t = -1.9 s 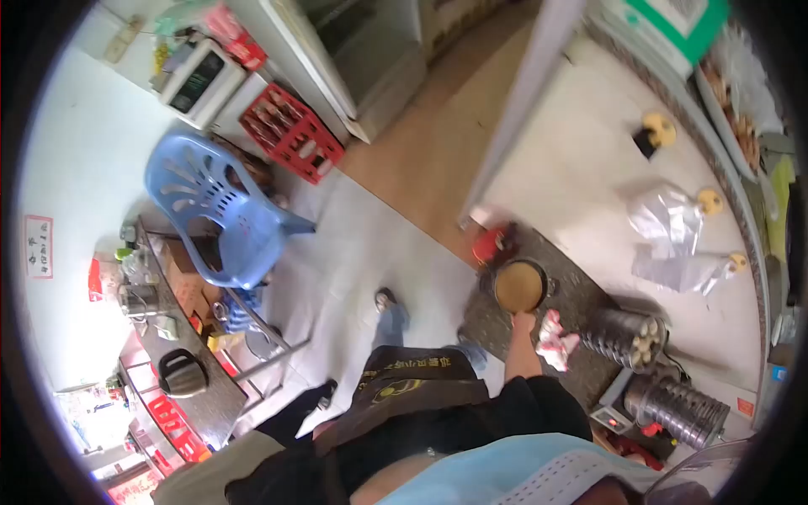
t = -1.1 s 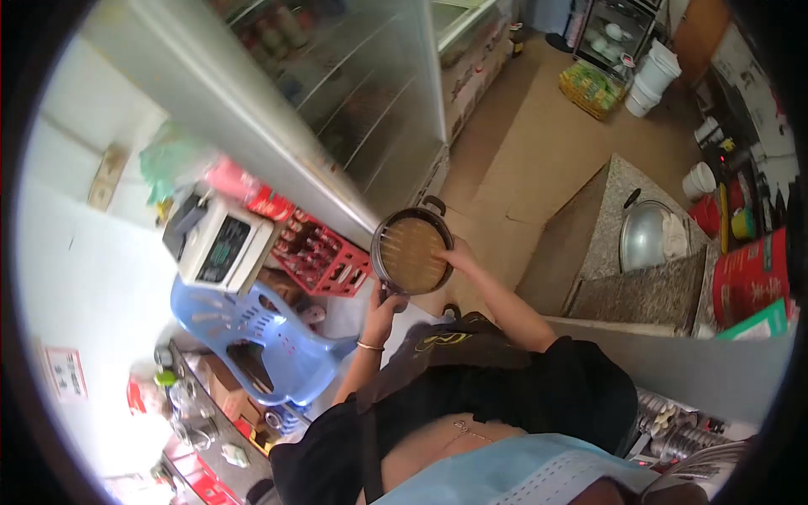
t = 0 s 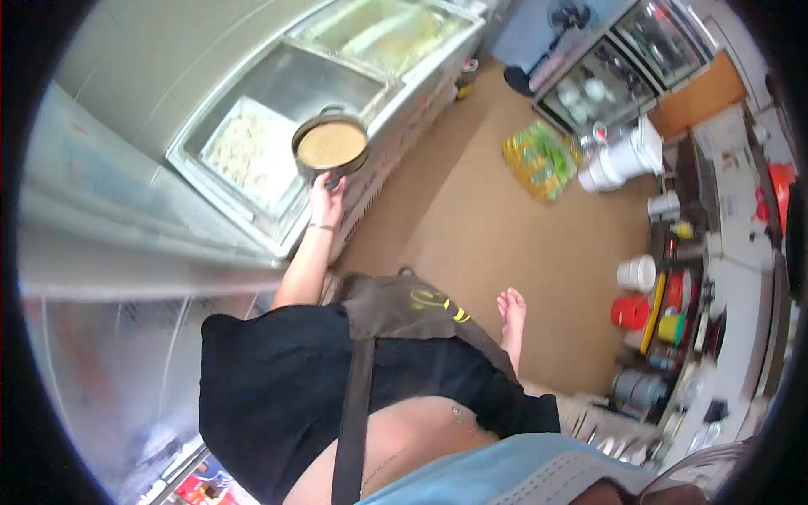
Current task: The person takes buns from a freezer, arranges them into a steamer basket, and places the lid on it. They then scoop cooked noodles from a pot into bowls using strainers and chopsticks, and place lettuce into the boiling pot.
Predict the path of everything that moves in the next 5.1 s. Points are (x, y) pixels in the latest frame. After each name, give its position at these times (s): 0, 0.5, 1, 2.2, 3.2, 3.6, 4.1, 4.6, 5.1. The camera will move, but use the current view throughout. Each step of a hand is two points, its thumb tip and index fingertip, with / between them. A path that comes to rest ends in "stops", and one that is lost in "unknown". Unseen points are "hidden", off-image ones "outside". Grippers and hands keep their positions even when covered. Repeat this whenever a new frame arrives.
steamer basket with black handles: (331, 146) (292, 102) stops
taped sliding freezer lid: (385, 34) (385, 34) (384, 31) (374, 8) (374, 8) (379, 44) (349, 54) (360, 73) (360, 73)
clear glass freezer lid: (278, 126) (278, 126) (278, 126) (300, 86) (294, 77) stops
left hand: (326, 174)/(328, 174) (301, 116)/(309, 119) (377, 50)/(375, 55) (384, 41)/(378, 43) (382, 45)/(378, 46) (382, 54)/(379, 55) (353, 48)/(336, 41) (347, 55)/(330, 52) (346, 56)/(330, 53)
right hand: (508, 289)/(507, 287) (473, 99)/(472, 98) (454, 9)/(454, 13) (393, 26)/(387, 21) (359, 40)/(353, 37) (417, 8)/(426, 5) (374, 34)/(372, 38) (357, 73)/(357, 74) (358, 79)/(357, 81)

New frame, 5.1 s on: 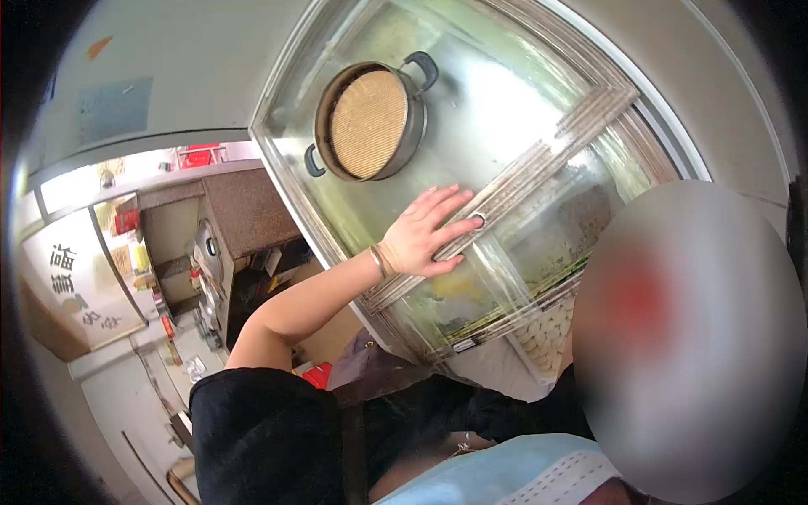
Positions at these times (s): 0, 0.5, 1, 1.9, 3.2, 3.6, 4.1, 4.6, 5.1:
white bun: hidden hidden hidden (523, 266) (353, 102) (376, 94) (370, 105) (357, 102) (356, 102)
white bun: hidden hidden hidden (541, 315) hidden (370, 130) (373, 126) stops
white bun: hidden hidden hidden (496, 285) (352, 139) stops
white bun: hidden hidden hidden hidden (376, 132) (377, 129) (381, 132) (372, 155) (372, 157)
left hand: (457, 255)/(476, 220) (453, 254)/(476, 219) (451, 257)/(472, 219) (415, 276)/(428, 220) (320, 149)/(315, 123) (332, 106)/(344, 93) (327, 107)/(332, 93) (322, 149)/(321, 109) (298, 197)/(292, 187)
right hand: (591, 247)/(593, 245) (598, 238)/(599, 233) (615, 228)/(620, 220) (456, 329)/(517, 282) (342, 152)/(335, 127) (335, 154)/(334, 123) (342, 150)/(336, 123) (336, 173)/(347, 146) (599, 330)/(602, 322)

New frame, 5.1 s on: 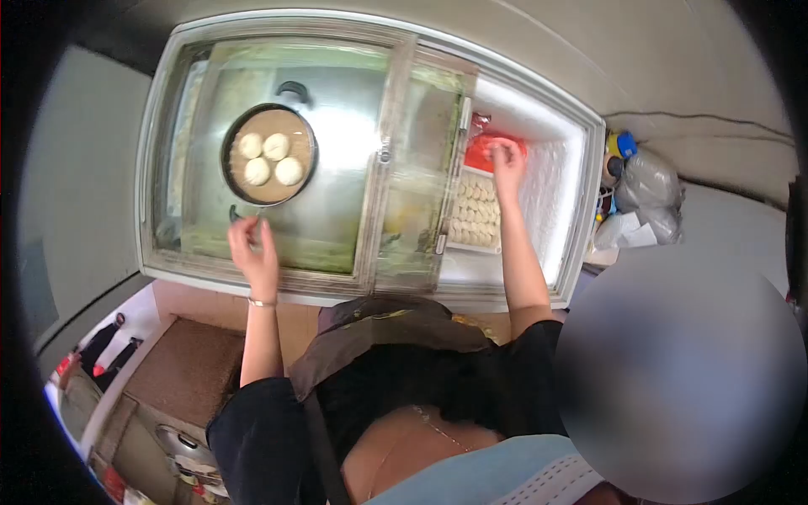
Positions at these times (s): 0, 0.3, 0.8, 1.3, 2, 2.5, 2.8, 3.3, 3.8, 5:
white bun: hidden hidden hidden hidden hidden hidden hidden hidden (294, 111) (295, 143)
left hand: (267, 223)/(257, 218) (326, 232)/(319, 232) (320, 231)/(314, 231) (321, 231)/(313, 231) (320, 232)/(312, 233) (317, 244)/(307, 246) (309, 254)/(304, 253) (230, 241)/(219, 234) (245, 206)/(233, 182) (263, 196)/(254, 178)
right hand: (490, 143)/(487, 140) (465, 132)/(464, 131) (438, 140)/(436, 139) (435, 144)/(433, 141) (442, 139)/(439, 134) (466, 147)/(461, 141) (483, 152)/(463, 146) (266, 140)/(275, 117) (255, 145)/(264, 120) (288, 154)/(290, 146)

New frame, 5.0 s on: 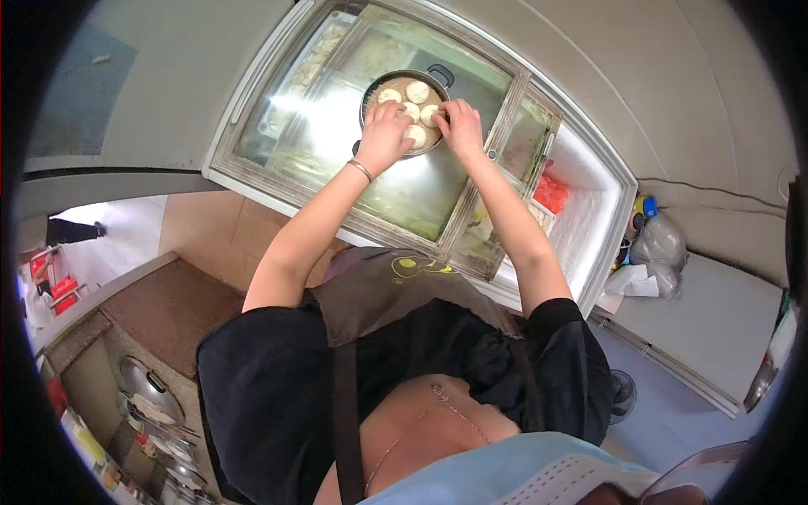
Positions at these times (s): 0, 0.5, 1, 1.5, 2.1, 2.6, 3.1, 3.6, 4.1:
steamer basket with black handles: (405, 112) (405, 112) (405, 112) (405, 112) (405, 112) (389, 116) (381, 137) (298, 223) (163, 270)
taped sliding freezer lid: (511, 177) (499, 185) (525, 189) (556, 215) (487, 257) stops
clear glass freezer lid: (366, 126) (376, 121) (392, 111) (390, 124) (391, 139) (338, 144) stops
left hand: (411, 140)/(412, 122) (462, 251)/(462, 242) (484, 245)/(480, 238) (479, 242)/(475, 237) (437, 282)/(434, 272) (360, 421)/(362, 419) (278, 402)/(279, 400) (265, 379)/(268, 379) (184, 358)/(186, 355)
right hand: (442, 117)/(446, 113) (510, 225)/(505, 234) (528, 235)/(522, 244) (595, 281)/(612, 282) (496, 195)/(503, 172) (404, 171)/(409, 157) (383, 195)/(394, 183) (317, 283)/(315, 275) (176, 306)/(168, 301)

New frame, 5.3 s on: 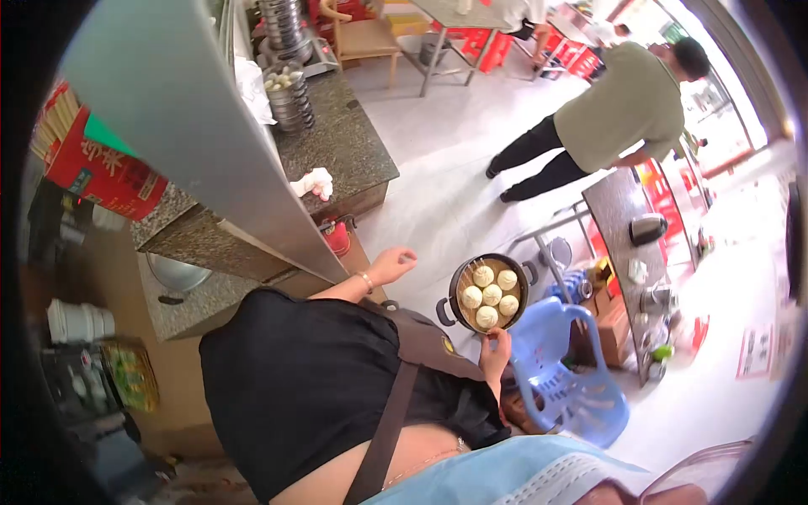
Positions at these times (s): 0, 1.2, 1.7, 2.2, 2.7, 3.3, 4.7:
steamer basket with black handles: (489, 294) (379, 52) (332, 42) (289, 66) (277, 71) stops
left hand: (414, 264)/(413, 260) (305, 70)/(294, 73) (283, 57)/(273, 59) (293, 65)/(285, 66) (283, 49)/(275, 51) (278, 51)/(270, 52) (435, 207)/(438, 226)
right hand: (485, 337)/(490, 334) (405, 52)/(404, 47) (355, 30)/(352, 26) (312, 46)/(308, 43) (300, 52)/(296, 49) (320, 51)/(311, 47) (337, 98)/(324, 90)

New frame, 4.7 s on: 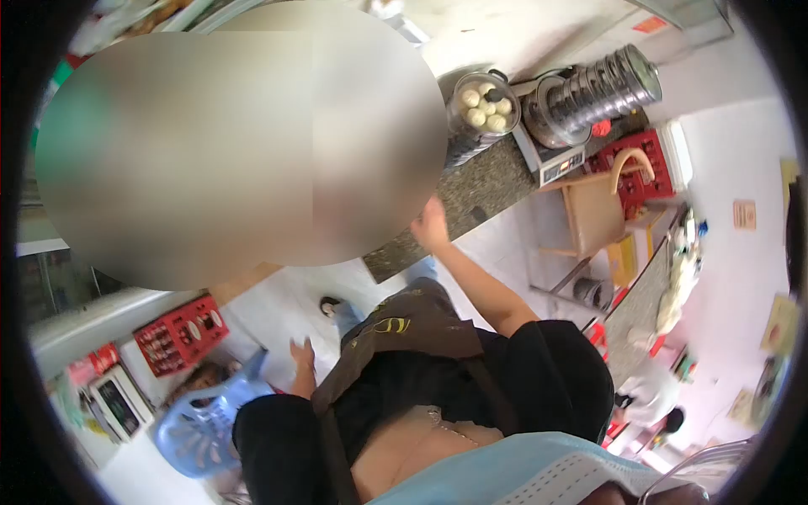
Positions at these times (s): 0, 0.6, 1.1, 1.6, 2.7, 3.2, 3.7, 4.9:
large metal pot lid: hidden (193, 71) (193, 71) (230, 43) outside outside outside outside
white cloth: hidden hidden (192, 37) (229, 19) outside outside outside outside
left hand: (308, 335)/(292, 335) (223, 350)/(227, 349) (143, 294)/(147, 297) (101, 139)/(101, 142) outside outside outside outside
right hand: (407, 212)/(419, 188) (217, 288)/(217, 281) (113, 170)/(116, 166) (242, 24)/(256, 24) outside outside outside outside

